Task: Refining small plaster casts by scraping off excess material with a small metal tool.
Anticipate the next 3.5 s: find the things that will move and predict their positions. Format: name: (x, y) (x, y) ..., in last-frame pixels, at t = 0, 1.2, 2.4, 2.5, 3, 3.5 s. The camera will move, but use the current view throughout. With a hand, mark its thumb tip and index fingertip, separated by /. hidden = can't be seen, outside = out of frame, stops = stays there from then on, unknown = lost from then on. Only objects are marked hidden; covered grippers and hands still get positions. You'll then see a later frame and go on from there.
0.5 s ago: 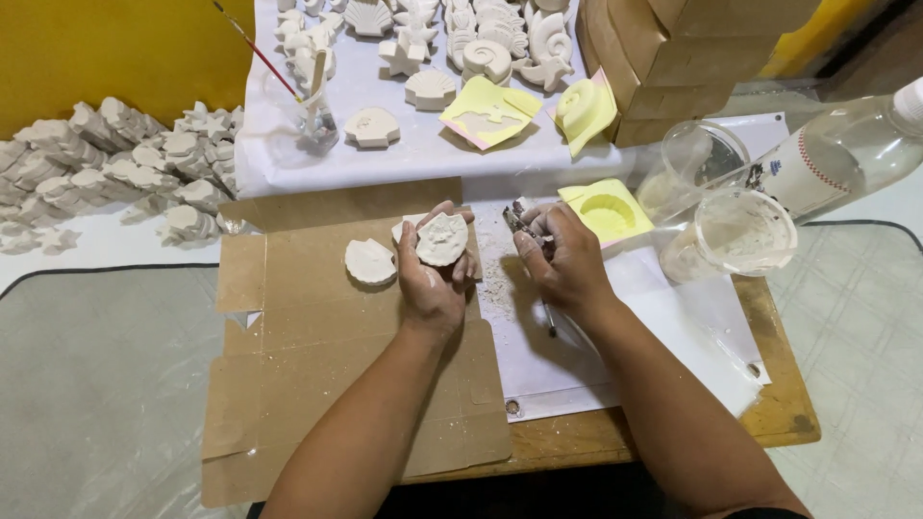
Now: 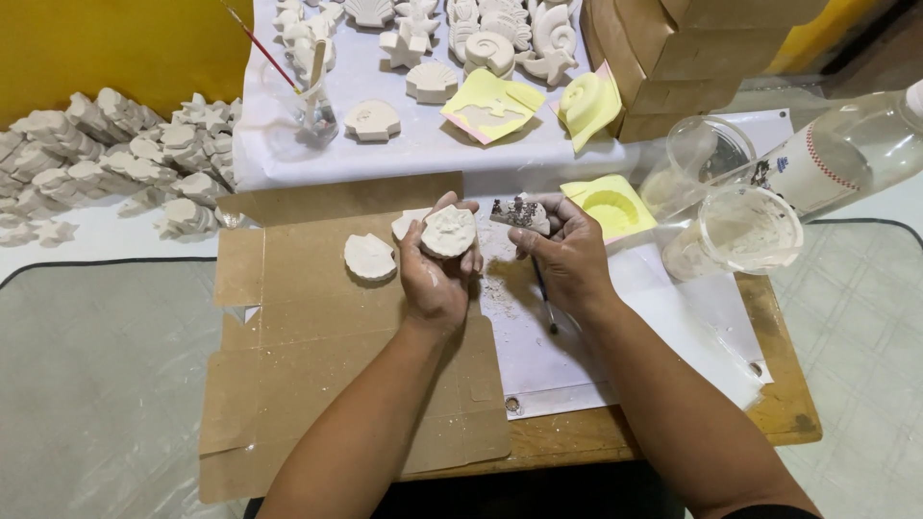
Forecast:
white plaster shell cast: (447, 234) (448, 246) (460, 243) (463, 245) (480, 251) (479, 251)
flat metal scraper: (519, 213) (525, 206) (523, 221) (524, 222) (507, 231) (511, 233)
left hand: (415, 222)/(452, 192) (407, 224)/(472, 222) (432, 224)/(470, 210) (437, 227)/(471, 211) (460, 230)/(489, 218) (457, 230)/(488, 212)
right hand: (508, 233)/(524, 209) (529, 215)/(532, 222) (513, 222)/(523, 206) (521, 221)/(524, 223) (503, 229)/(513, 231) (502, 228)/(513, 235)

